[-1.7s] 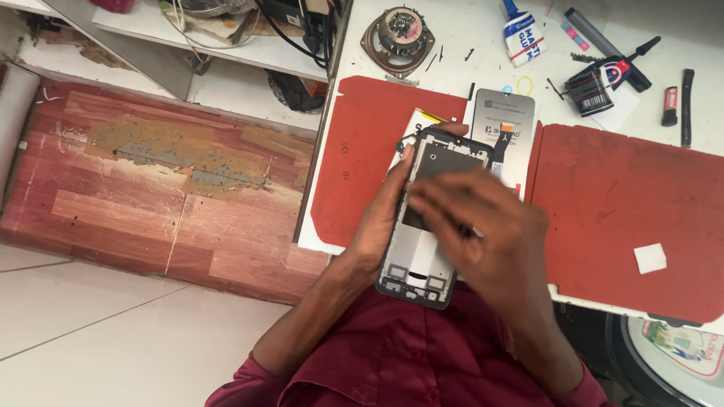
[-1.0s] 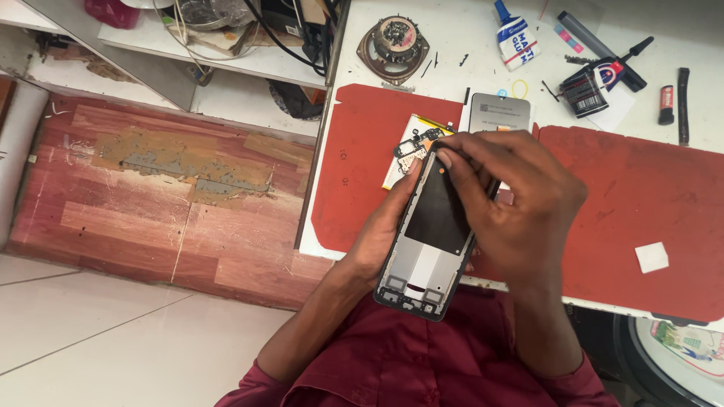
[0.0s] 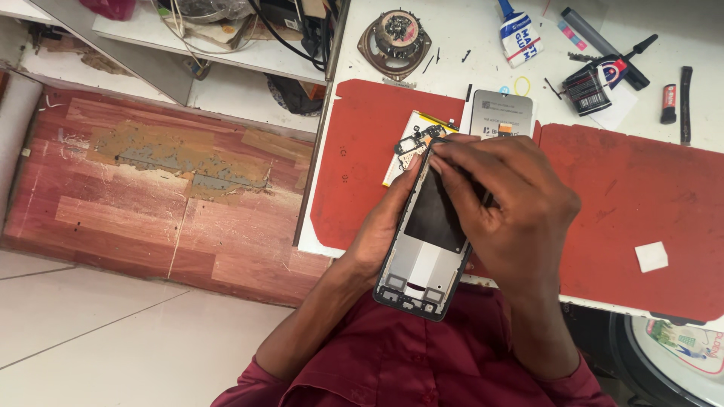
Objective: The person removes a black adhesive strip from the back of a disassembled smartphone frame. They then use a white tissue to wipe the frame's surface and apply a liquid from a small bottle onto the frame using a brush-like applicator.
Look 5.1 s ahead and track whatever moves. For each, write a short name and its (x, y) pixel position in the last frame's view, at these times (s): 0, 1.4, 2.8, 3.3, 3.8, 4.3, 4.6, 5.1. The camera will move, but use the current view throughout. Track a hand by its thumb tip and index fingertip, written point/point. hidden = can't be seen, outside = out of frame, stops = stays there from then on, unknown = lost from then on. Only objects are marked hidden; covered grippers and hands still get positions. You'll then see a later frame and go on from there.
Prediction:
black smartphone frame: (432, 230) (420, 215) (456, 204) (456, 191) (447, 182) (444, 191) (444, 192) (466, 211)
small flat black strip: hidden hidden (528, 169) (536, 165) (460, 174) (379, 184) (375, 182) hidden
left hand: (409, 163)/(458, 172) (388, 148)/(445, 133) (399, 182)/(462, 155) (496, 241)/(407, 125) (471, 226)/(383, 128) (452, 233)/(390, 142) (449, 239)/(406, 156) (446, 260)/(425, 176)
right hand: (439, 160)/(448, 146) (384, 291)/(376, 271) (528, 176)/(533, 164) (543, 176)/(544, 165) (483, 192)/(496, 174) (390, 193)/(399, 173) (389, 193)/(397, 173) (397, 214)/(399, 196)

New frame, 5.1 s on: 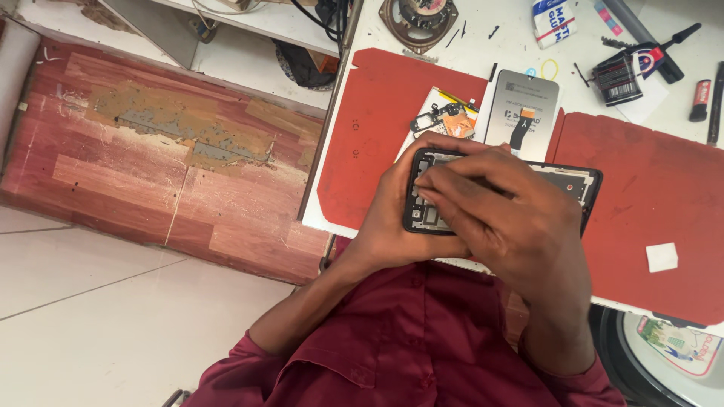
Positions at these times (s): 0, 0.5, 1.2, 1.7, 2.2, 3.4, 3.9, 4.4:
black smartphone frame: (501, 194) (505, 196) (504, 206) (503, 204) (500, 195) (514, 173) (406, 128) (418, 138)
left hand: (475, 244)/(459, 154) (480, 245)/(462, 158) (474, 252)/(467, 162) (480, 249)/(471, 167) (479, 240)/(465, 138) (524, 226)/(504, 123) (420, 170)/(385, 77) (423, 188)/(399, 89)
right hand: (429, 191)/(433, 172) (440, 171)/(453, 150) (438, 184)/(442, 162) (450, 174)/(459, 152) (446, 164)/(454, 137) (496, 157)/(498, 121) outside outside

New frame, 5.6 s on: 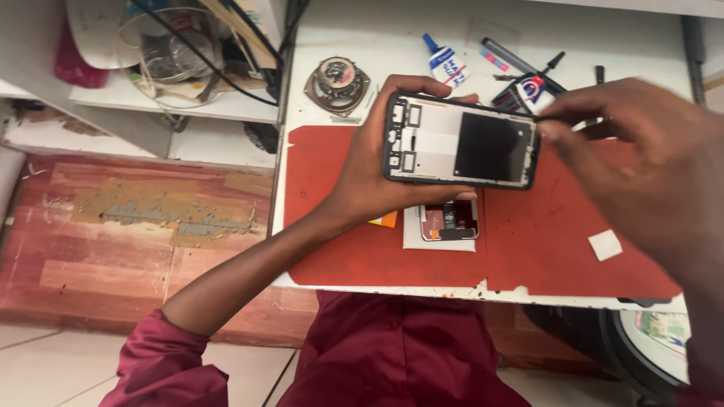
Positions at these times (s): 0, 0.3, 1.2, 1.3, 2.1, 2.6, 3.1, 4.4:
black smartphone frame: (462, 140) (450, 151) (437, 146) (437, 147) (444, 146) (443, 145) (443, 148) (415, 170)
small flat black strip: hidden (402, 119) (385, 113) (383, 113) hidden hidden hidden (411, 79)
left hand: (466, 199)/(440, 94) (460, 202)/(424, 84) (453, 193)/(420, 113) (450, 192)/(416, 115) (430, 187)/(411, 112) (426, 180)/(409, 104) (429, 191)/(405, 113) (370, 107)/(431, 80)
right hand: (549, 127)/(557, 114) (413, 130)/(416, 106) (398, 122)/(397, 101) (397, 124)/(397, 102) (389, 175)/(380, 152) (388, 187)/(375, 167) (392, 181)/(379, 162) (419, 88)/(424, 66)

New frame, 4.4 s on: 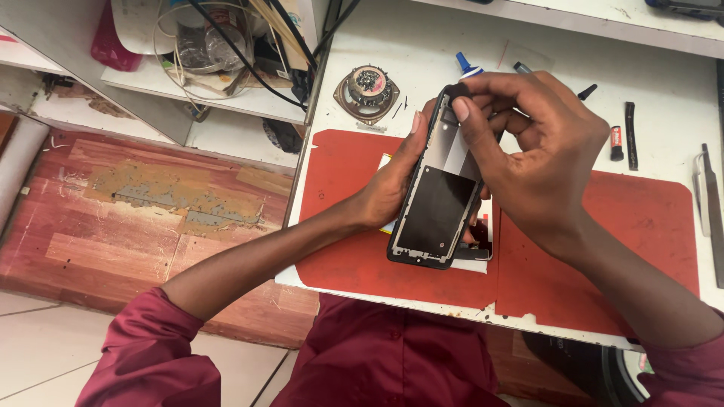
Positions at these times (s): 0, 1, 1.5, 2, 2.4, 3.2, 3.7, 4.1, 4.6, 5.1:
black smartphone frame: (443, 181) (436, 156) (433, 154) (423, 144) (426, 150) (438, 169) (420, 194) (405, 172) (415, 190) (424, 198)
small flat black strip: (456, 92) hidden hidden hidden hidden (453, 80) (445, 92) (437, 102) (428, 114) (420, 121)
left hand: (410, 113)/(469, 95) (404, 89)/(467, 79) (396, 92)/(444, 76) (380, 83)/(434, 67) (390, 87)/(447, 85) (420, 97)/(477, 119) (393, 123)/(454, 162) (353, 117)/(411, 102) (367, 140)/(445, 149) (379, 145)/(455, 156)
right hand: (463, 101)/(470, 80) (416, 171)/(415, 154) (409, 185)/(406, 170) (401, 201)/(396, 184) (418, 189)/(412, 175) (459, 89)/(466, 78) (418, 158)/(420, 138) (388, 245)/(376, 227) (434, 129)/(431, 104) (428, 134)/(429, 107)

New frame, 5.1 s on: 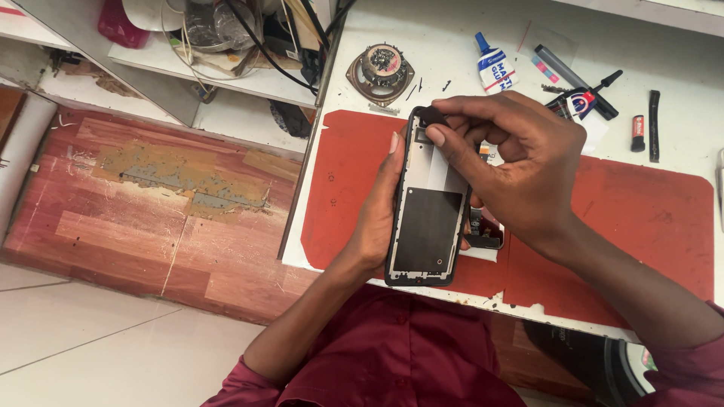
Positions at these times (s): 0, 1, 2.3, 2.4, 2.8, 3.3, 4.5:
black smartphone frame: (430, 197) (417, 199) (402, 195) (398, 191) (375, 186) (411, 193) (513, 258)
small flat black strip: (431, 116) hidden hidden (588, 135) (600, 177) (589, 211) hidden
left hand: (385, 139)/(465, 153) (367, 147)/(427, 169) (351, 141)/(407, 114) (344, 134)/(408, 105) (314, 148)/(349, 100) (359, 150)/(433, 128) (444, 174)/(544, 178)
right hand: (438, 131)/(441, 101) (401, 202)/(392, 179) (496, 168)/(453, 167) (551, 119)/(530, 119) (573, 175)/(585, 178) (553, 202)/(569, 198) (615, 205)/(613, 208)

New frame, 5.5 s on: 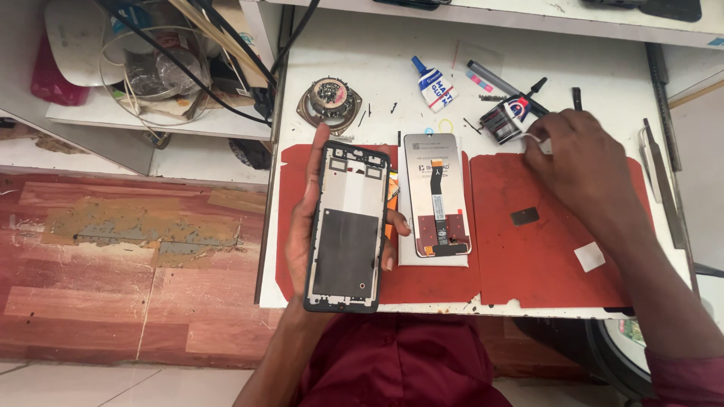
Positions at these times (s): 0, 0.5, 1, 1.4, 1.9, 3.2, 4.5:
black smartphone frame: (347, 226) (391, 246) (416, 278) (398, 269) (410, 286) (392, 241) (337, 211)
white tissue with zigzag edge: (534, 138) (567, 188) (450, 185) (476, 216) (464, 221) (418, 241) (413, 255)
left hand: (304, 183)/(321, 127) (362, 197)/(392, 143) (403, 216)/(435, 170) (395, 236)/(416, 164) (409, 238)/(446, 186) (381, 252)/(401, 172) (292, 232)/(293, 145)
right hand: (532, 139)/(543, 132) (599, 184)/(618, 190) (460, 197)/(456, 186) (480, 204)/(479, 191) (466, 213)/(476, 202) (428, 243)/(432, 226) (421, 251)/(422, 242)

